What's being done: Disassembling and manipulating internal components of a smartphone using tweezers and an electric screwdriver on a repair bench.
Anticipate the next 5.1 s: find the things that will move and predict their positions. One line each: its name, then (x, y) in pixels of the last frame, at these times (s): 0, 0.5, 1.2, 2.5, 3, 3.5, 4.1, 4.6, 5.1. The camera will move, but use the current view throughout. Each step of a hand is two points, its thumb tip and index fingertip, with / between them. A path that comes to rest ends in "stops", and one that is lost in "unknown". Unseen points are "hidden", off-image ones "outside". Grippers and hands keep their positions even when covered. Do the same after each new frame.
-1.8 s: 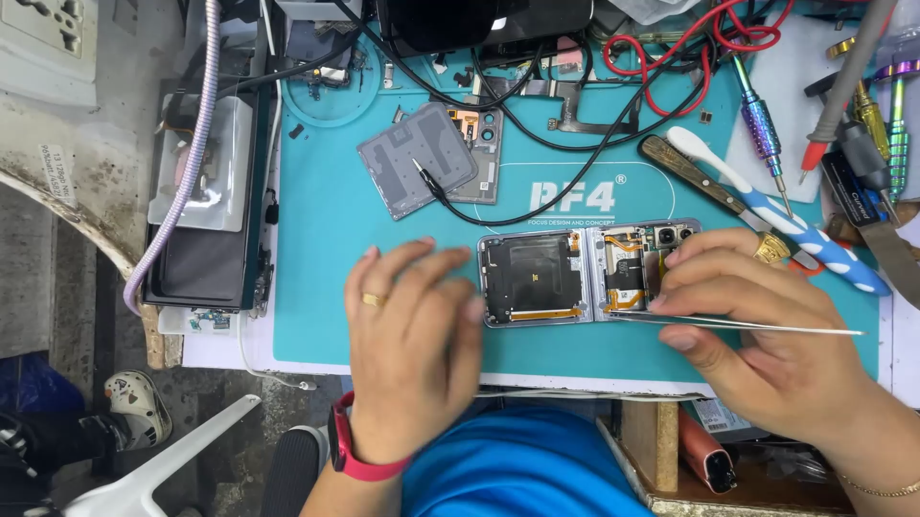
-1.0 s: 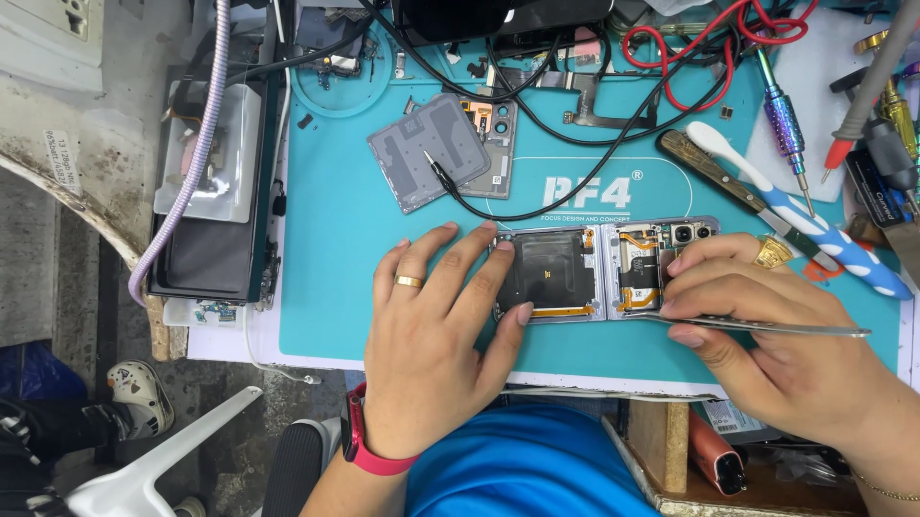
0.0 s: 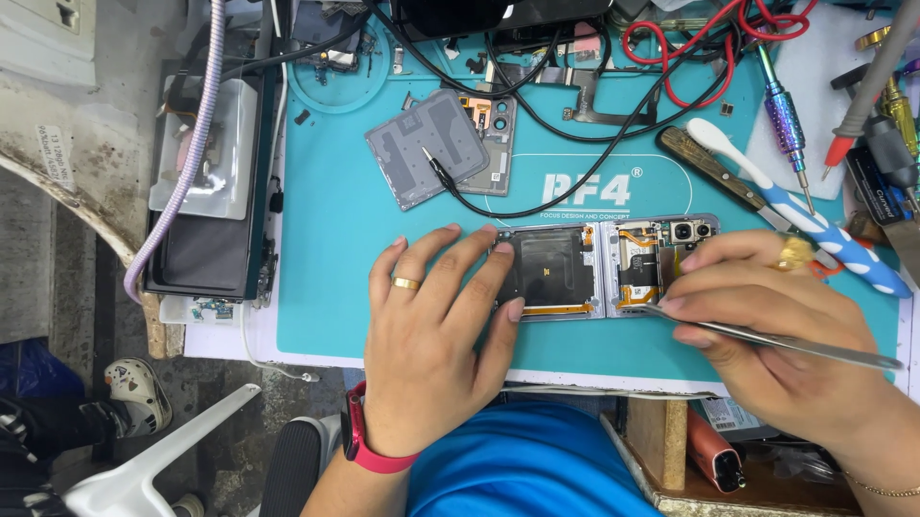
metal tweezers: (773, 339) (733, 381) (753, 349) (675, 352) (643, 348) (643, 349) (643, 349) (656, 349) (672, 347)
left hand: (514, 301)/(507, 255) (590, 360)/(595, 380) (530, 314)/(518, 281) (544, 320)/(534, 264) stops
right hand: (688, 330)/(675, 317) (670, 397)/(647, 370) (679, 332)/(672, 317) (652, 335)/(623, 307) (629, 350)/(609, 307) (632, 349)/(612, 309) (632, 346)/(613, 307) (641, 336)/(616, 306) (651, 331)/(625, 304)

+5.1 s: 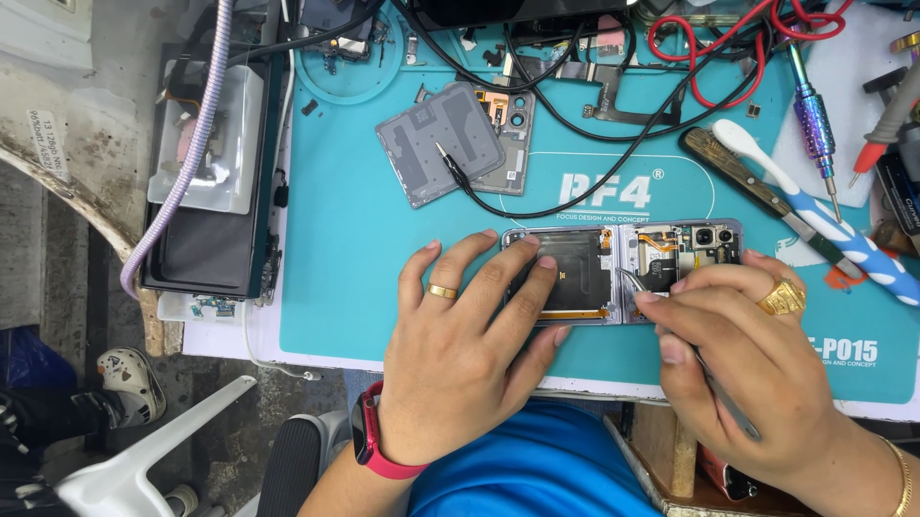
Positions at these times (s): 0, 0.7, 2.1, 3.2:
metal tweezers: (693, 355) (726, 378) (816, 377) (900, 143)
black probe cable: (584, 194) (584, 194) (581, 194) (555, 178)
left hand: (563, 325)/(549, 265) (563, 325)/(549, 265) (432, 198)/(448, 158) (449, 183)/(403, 104)
right hand: (672, 337)/(644, 309) (691, 349)/(656, 331) (829, 296)/(803, 239) (880, 192)/(898, 131)

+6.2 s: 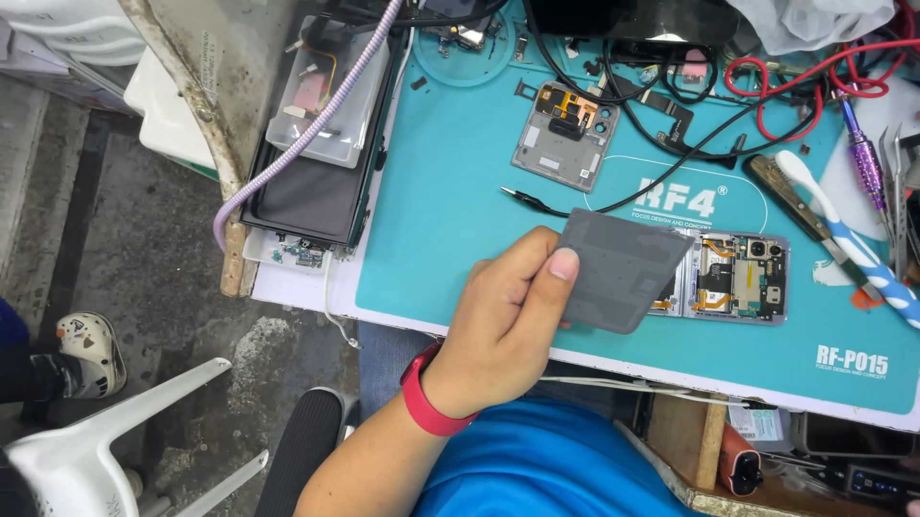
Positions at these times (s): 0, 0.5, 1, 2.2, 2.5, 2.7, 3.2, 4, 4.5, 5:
gray square phone back panel: (615, 270) (582, 255) (579, 252) (550, 266) (551, 280) (555, 281) (556, 278) (548, 264) (549, 268) (562, 280)
electric screwdriver: hidden hidden (873, 474) (713, 424) (715, 428) (716, 427) (716, 425) (764, 411) (763, 417) (753, 433)
left hand: (565, 256)/(543, 301) (528, 242)/(545, 274) (519, 239)/(535, 251) (574, 281)/(573, 223) (572, 296)/(582, 243) (573, 299)/(586, 246) (575, 299)/(589, 250) (577, 280)/(570, 234) (579, 281)/(571, 235) (587, 299)/(589, 255)

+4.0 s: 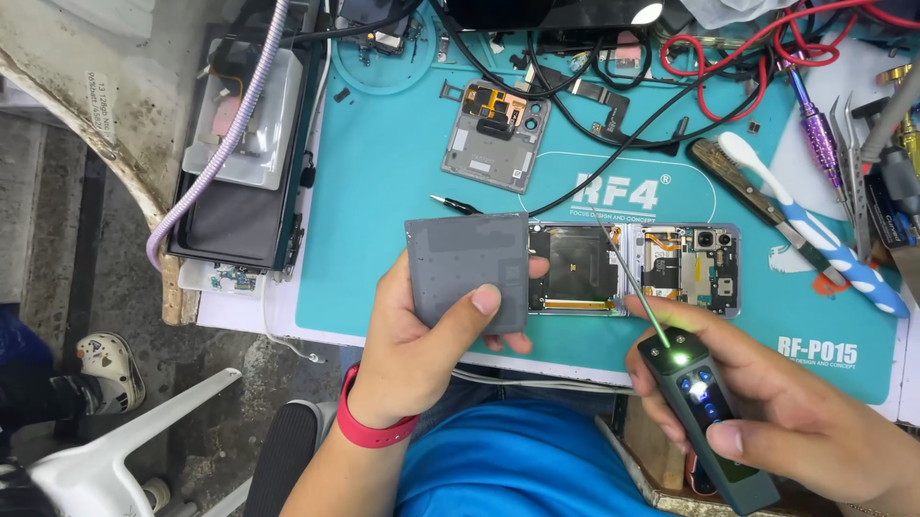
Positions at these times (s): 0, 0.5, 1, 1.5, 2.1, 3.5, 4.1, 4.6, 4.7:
gray square phone back panel: (469, 273) (471, 277) (487, 288) stops
electric screwdriver: (704, 416) (704, 422) (708, 435) (698, 432) (700, 428) (707, 427) (698, 428) stops
left hand: (494, 290)/(496, 239) (495, 291)/(497, 240) (507, 308)/(518, 259) (501, 314)/(516, 261) stops
right hand: (701, 421)/(631, 299) (703, 432)/(634, 303) (695, 418)/(623, 370) (687, 419)/(615, 369) (689, 413)/(622, 362) stops

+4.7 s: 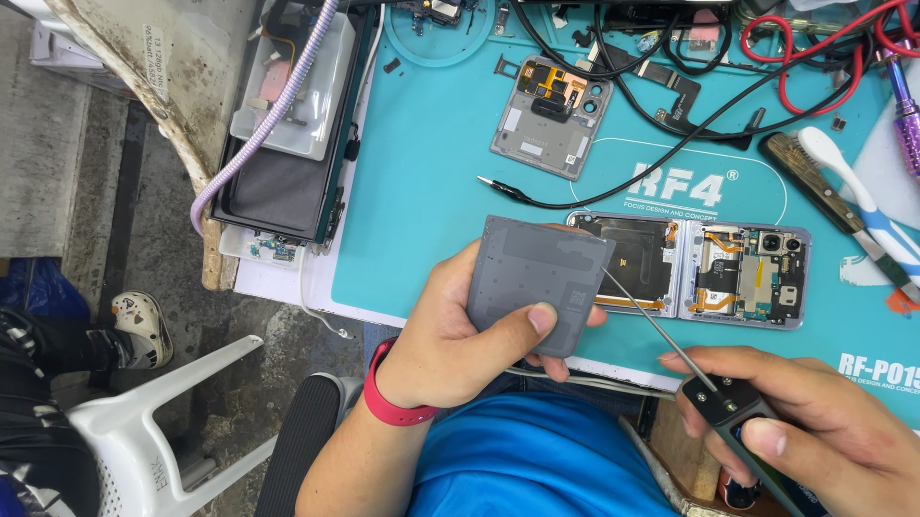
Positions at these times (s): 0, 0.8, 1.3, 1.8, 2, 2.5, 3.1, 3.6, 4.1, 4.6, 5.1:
gray square phone back panel: (538, 284) (538, 288) (578, 291) (687, 388) (651, 462) outside outside (734, 358) (613, 289) (547, 242) (542, 254)
electric screwdriver: (755, 438) (777, 434) (779, 446) (794, 436) (781, 451) (755, 487) (765, 514) (851, 421) (716, 386) (766, 426) (763, 433)
left hand: (554, 312)/(571, 248) (555, 315)/(575, 247) (583, 333)/(571, 264) (706, 421)/(687, 364) (651, 298)/(663, 238) (583, 384)/(568, 395) (556, 422)/(543, 454) (438, 370)/(443, 386) (620, 335)/(653, 331) (575, 272)/(603, 242) (573, 279)/(598, 265)
right hand: (745, 424)/(665, 363) (780, 398)/(697, 337) (788, 415)/(712, 356) (738, 398)/(755, 344) (708, 446)/(701, 396) outside/(679, 483) outside (804, 369)/(803, 306) (678, 322)/(696, 261) (765, 409)/(697, 327) (732, 436)/(670, 357)

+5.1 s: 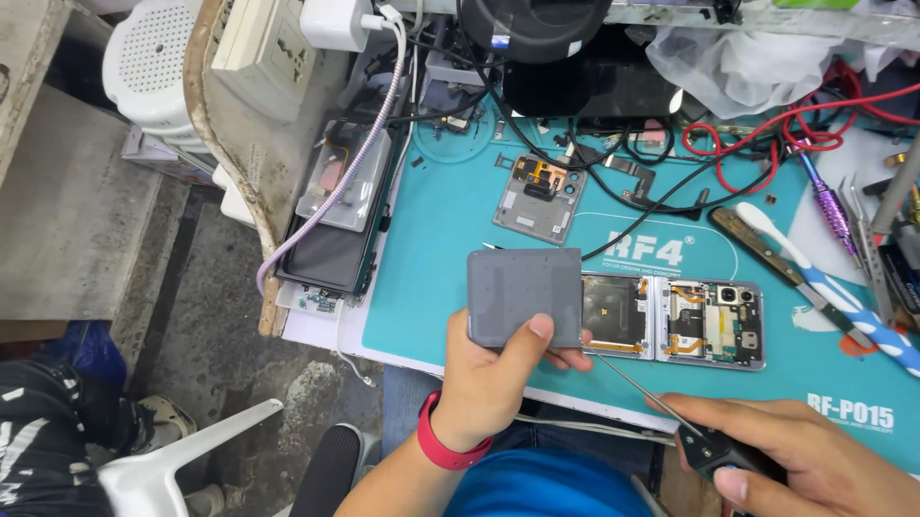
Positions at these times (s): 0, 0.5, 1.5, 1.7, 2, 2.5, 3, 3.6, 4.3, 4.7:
gray square phone back panel: (525, 297) (528, 303) (530, 304) (531, 304) (533, 306) (532, 299) (533, 301) (537, 304) stops
left hand: (547, 314)/(572, 307) (551, 320)/(572, 310) (553, 323)/(572, 309) (554, 321)/(573, 312) (555, 325)/(575, 316) (558, 321)/(554, 283) (556, 322)/(558, 286) (558, 328)/(558, 290) stops

